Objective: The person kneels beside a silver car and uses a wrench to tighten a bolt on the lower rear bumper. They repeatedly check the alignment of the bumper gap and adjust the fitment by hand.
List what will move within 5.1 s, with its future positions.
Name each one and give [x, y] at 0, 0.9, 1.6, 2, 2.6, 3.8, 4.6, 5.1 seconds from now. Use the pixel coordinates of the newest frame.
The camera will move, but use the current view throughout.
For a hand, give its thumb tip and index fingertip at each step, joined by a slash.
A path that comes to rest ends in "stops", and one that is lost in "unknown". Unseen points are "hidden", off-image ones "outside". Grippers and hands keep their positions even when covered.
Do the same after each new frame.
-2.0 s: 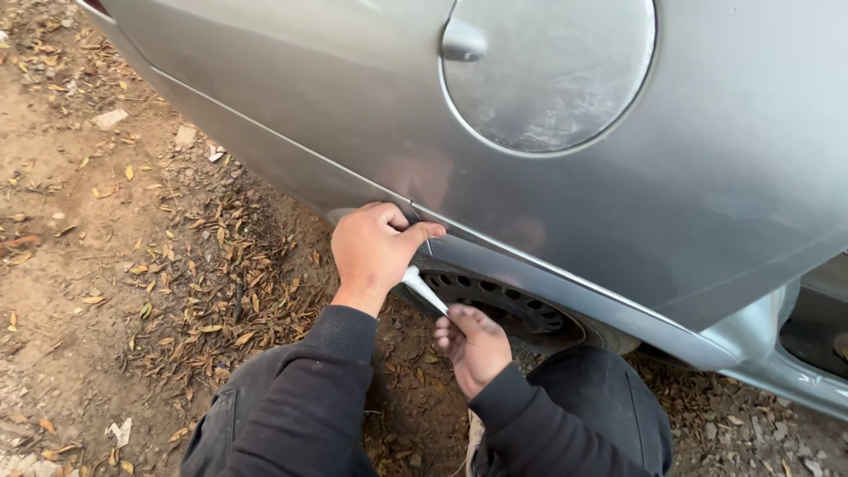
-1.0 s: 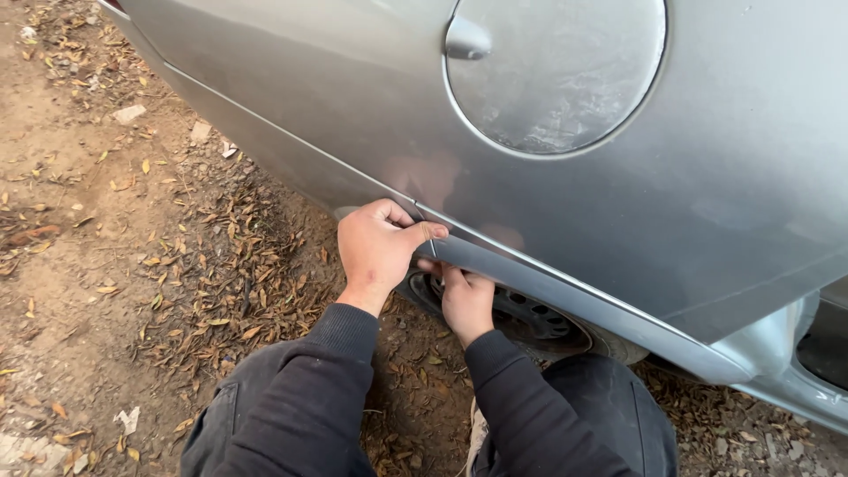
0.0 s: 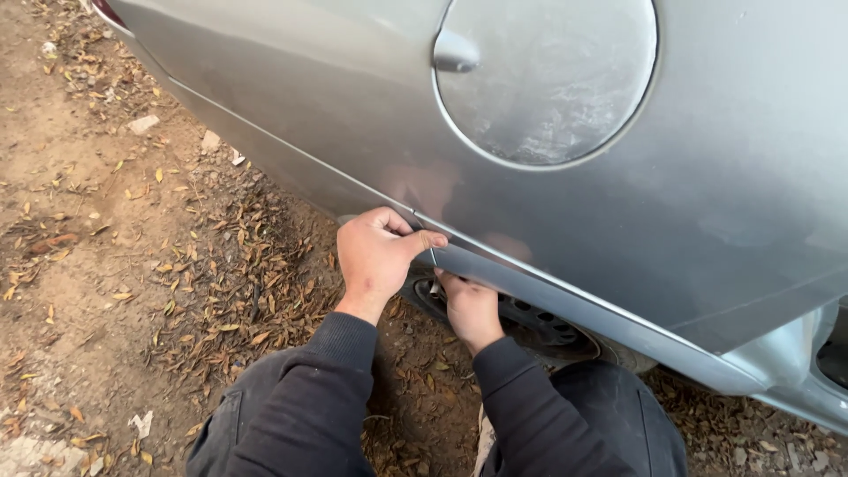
right hand: [440, 265]/[441, 250] [442, 267]/[445, 252] [446, 271]/[431, 270] [434, 268]/[428, 257] [432, 262]/[422, 259] [430, 262]/[423, 256] [462, 279]/[455, 275] [428, 260]/[420, 252]

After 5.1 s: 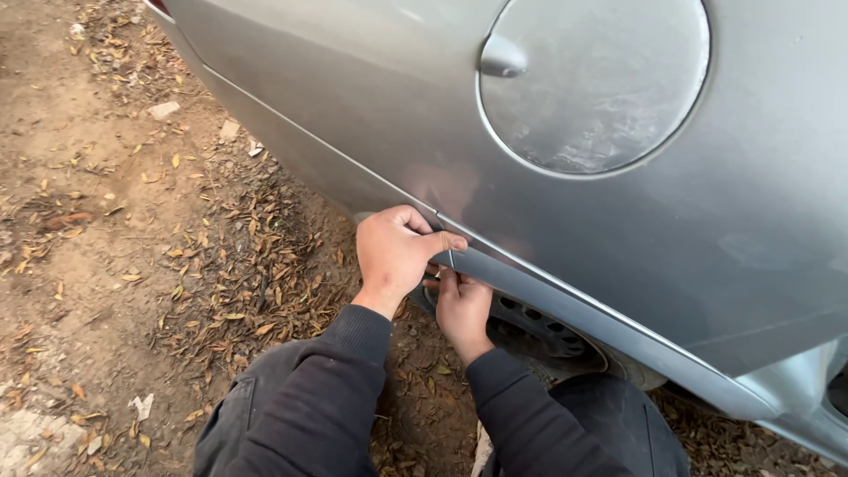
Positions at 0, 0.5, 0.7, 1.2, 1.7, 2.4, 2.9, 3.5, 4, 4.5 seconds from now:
right hand: [442, 261]/[435, 253] [438, 258]/[433, 251] [436, 256]/[432, 249] [466, 279]/[459, 272] [448, 269]/[439, 258] [447, 266]/[441, 254] [447, 265]/[440, 258] [445, 261]/[439, 251] [437, 251]/[435, 246] [454, 264]/[441, 269]

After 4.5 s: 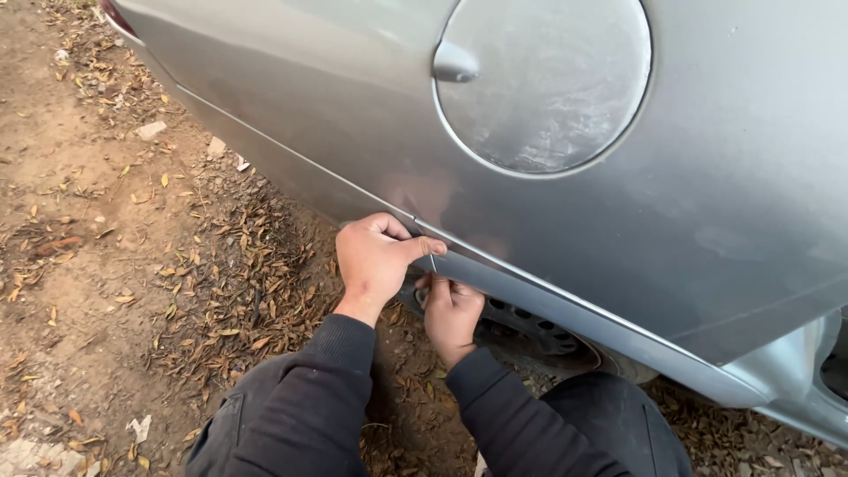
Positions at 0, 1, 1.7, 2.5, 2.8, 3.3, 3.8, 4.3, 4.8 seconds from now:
left hand: [439, 242]/[408, 249] [440, 242]/[407, 252] [433, 270]/[408, 274] [425, 267]/[429, 273] [426, 264]/[425, 262] [428, 270]/[429, 261] [422, 266]/[426, 257] stops
right hand: [438, 263]/[426, 269] [436, 266]/[427, 261] [427, 292]/[425, 286] [450, 280]/[460, 252] [449, 273]/[462, 247] [439, 253]/[459, 239] [440, 255]/[460, 236] [441, 243]/[464, 232] [445, 254]/[461, 238]

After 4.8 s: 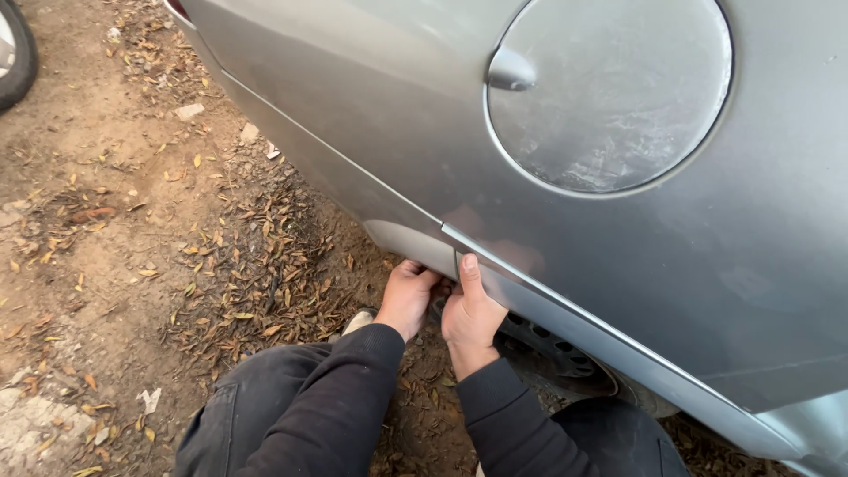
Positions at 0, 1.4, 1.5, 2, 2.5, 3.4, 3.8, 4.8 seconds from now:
left hand: [442, 266]/[447, 258] [451, 282]/[460, 285] [447, 278]/[456, 280] [427, 249]/[424, 237] [441, 283]/[452, 279] [427, 257]/[432, 254] [455, 281]/[462, 287] [436, 260]/[439, 257]

